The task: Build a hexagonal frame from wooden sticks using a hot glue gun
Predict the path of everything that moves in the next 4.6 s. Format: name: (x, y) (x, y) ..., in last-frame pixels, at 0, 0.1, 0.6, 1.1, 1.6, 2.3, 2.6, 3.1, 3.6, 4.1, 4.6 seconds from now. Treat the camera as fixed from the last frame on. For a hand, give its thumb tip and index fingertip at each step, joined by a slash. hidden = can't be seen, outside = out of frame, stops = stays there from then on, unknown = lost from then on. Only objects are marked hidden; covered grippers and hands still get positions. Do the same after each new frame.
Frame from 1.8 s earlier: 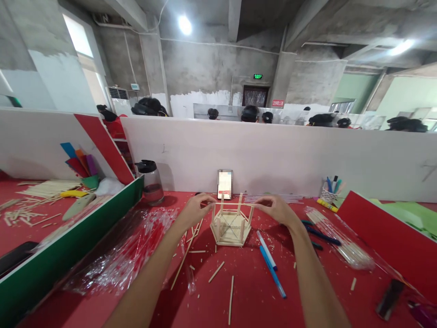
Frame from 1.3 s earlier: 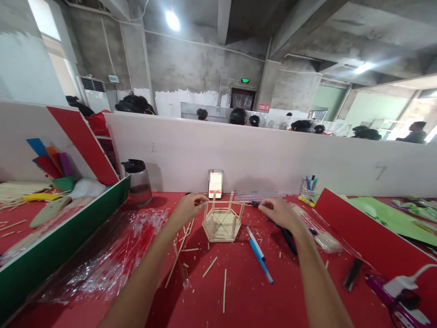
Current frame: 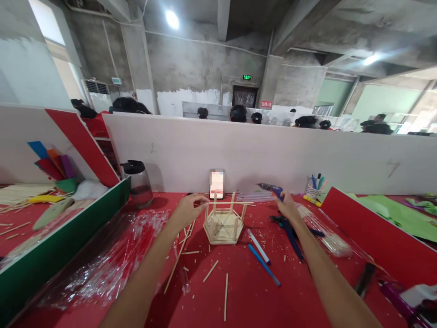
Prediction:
blue hot glue gun: (274, 190) (278, 183) (232, 192) (215, 198) (217, 197) (216, 197) (218, 197) (221, 195) (247, 191) (269, 195) (268, 196)
long wooden stick: (230, 202) (230, 202) (216, 186) (217, 186) (217, 187) (216, 185) (216, 185) (217, 185) (219, 187) stops
left hand: (207, 203)/(210, 204) (207, 202)/(209, 203) (199, 192)/(197, 196) (200, 192)/(197, 199) (200, 192)/(197, 200) (198, 192)/(196, 198) (198, 191)/(196, 197) (198, 191)/(196, 197) (200, 192)/(198, 198) stops
right hand: (272, 195)/(277, 197) (277, 189)/(282, 193) (242, 197)/(244, 205) (224, 198)/(227, 207) (224, 198)/(228, 207) (225, 199)/(231, 208) (225, 198)/(231, 207) (227, 196)/(232, 207) (252, 192)/(251, 202) (268, 197)/(277, 208) (266, 199)/(277, 207)

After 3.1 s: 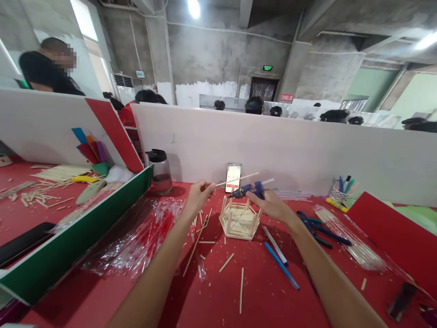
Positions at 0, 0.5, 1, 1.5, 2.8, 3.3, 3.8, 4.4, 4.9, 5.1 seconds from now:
blue hot glue gun: (249, 190) (276, 187) (295, 194) (292, 196) (293, 198) (298, 202) (290, 213) (281, 225) stops
long wooden stick: (236, 179) (238, 181) (239, 182) (239, 184) (240, 185) (241, 192) (244, 195) stops
left hand: (217, 184)/(214, 189) (219, 185)/(216, 190) (220, 186)/(216, 192) (221, 186)/(216, 193) (219, 185)/(215, 191) (220, 189)/(218, 192) (222, 191)/(220, 194) stops
right hand: (247, 191)/(251, 203) (275, 189)/(272, 200) (290, 197)/(300, 209) (289, 199)/(300, 208) (288, 198)/(296, 210) (296, 214)/(304, 220) unknown

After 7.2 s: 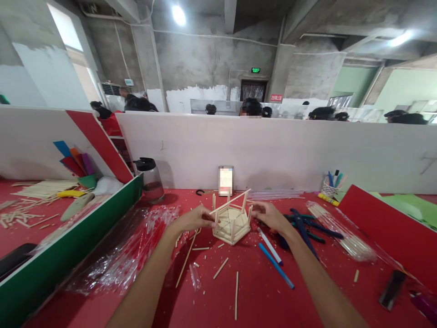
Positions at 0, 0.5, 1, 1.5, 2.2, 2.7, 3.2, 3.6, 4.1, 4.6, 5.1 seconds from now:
long wooden stick: (188, 255) (188, 255) (188, 255) (188, 255) (188, 255) (188, 255) (188, 255) (188, 255) (188, 255) (182, 250) (191, 193)
left hand: (217, 226)/(218, 229) (209, 213)/(208, 215) (216, 204)/(215, 206) (217, 205)/(215, 208) (218, 208)/(216, 208) (218, 208)/(215, 210) (219, 209)/(215, 211) (214, 215)/(213, 213) (191, 235)/(193, 230) (191, 238)/(187, 234) (190, 195)/(202, 194)
right hand: (251, 213)/(247, 209) (247, 211)/(247, 214) (249, 210)/(249, 213) (250, 211)/(250, 215) (251, 212)/(252, 216) (251, 213)/(253, 217) (252, 215)/(253, 218) (253, 214)/(254, 217) (257, 212)/(255, 213) (262, 208)/(260, 207) (266, 198)/(266, 201)

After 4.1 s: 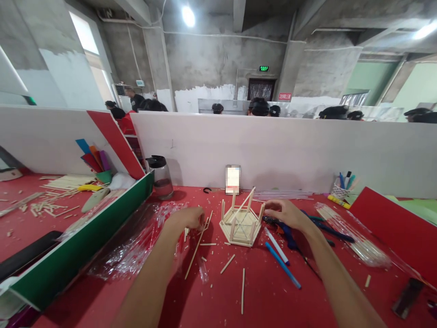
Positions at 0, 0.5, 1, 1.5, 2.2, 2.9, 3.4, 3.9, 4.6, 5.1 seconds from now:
long wooden stick: (197, 248) (191, 245) (201, 190) (221, 198) (239, 199) (237, 202) (239, 198) (242, 198) (240, 201) (240, 201)
left hand: (199, 231)/(201, 226) (199, 233)/(195, 230) (199, 192)/(210, 192) (212, 198)/(221, 200) (219, 199)/(223, 202) (220, 200)/(223, 205) (224, 198)/(228, 201) (233, 198)/(241, 200) (219, 200)/(222, 204) (222, 201)/(221, 206)
right hand: (264, 211)/(262, 212) (269, 207)/(267, 207) (274, 197)/(273, 200) (272, 197)/(270, 200) (264, 199)/(261, 201) (260, 204)/(257, 201) (264, 200)/(259, 198) (259, 198)/(256, 201) (265, 200)/(263, 203) (264, 200)/(262, 203)

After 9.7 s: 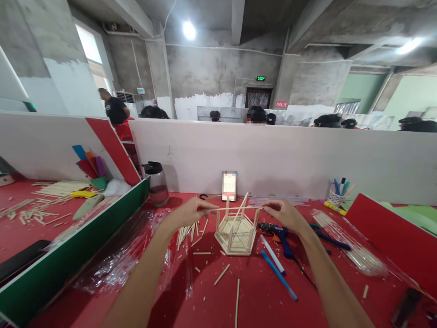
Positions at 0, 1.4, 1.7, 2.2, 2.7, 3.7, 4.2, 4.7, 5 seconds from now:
long wooden stick: (236, 209) (236, 208) (236, 208) (236, 208) (236, 207) (232, 195) (225, 192) (229, 194) (241, 205)
left hand: (213, 212)/(219, 211) (209, 212)/(218, 212) (209, 212)/(219, 211) (216, 209)/(218, 212) (218, 207)/(221, 209) (220, 209)/(235, 197) (220, 203)/(229, 196) (223, 205)/(228, 194) (230, 204)/(235, 207)
right hand: (263, 208)/(259, 210) (260, 207)/(257, 210) (259, 208)/(257, 210) (259, 208)/(257, 211) (260, 206)/(257, 208) (269, 203)/(266, 202) (293, 233)/(293, 223) (300, 241)/(305, 226) (301, 240)/(306, 226)

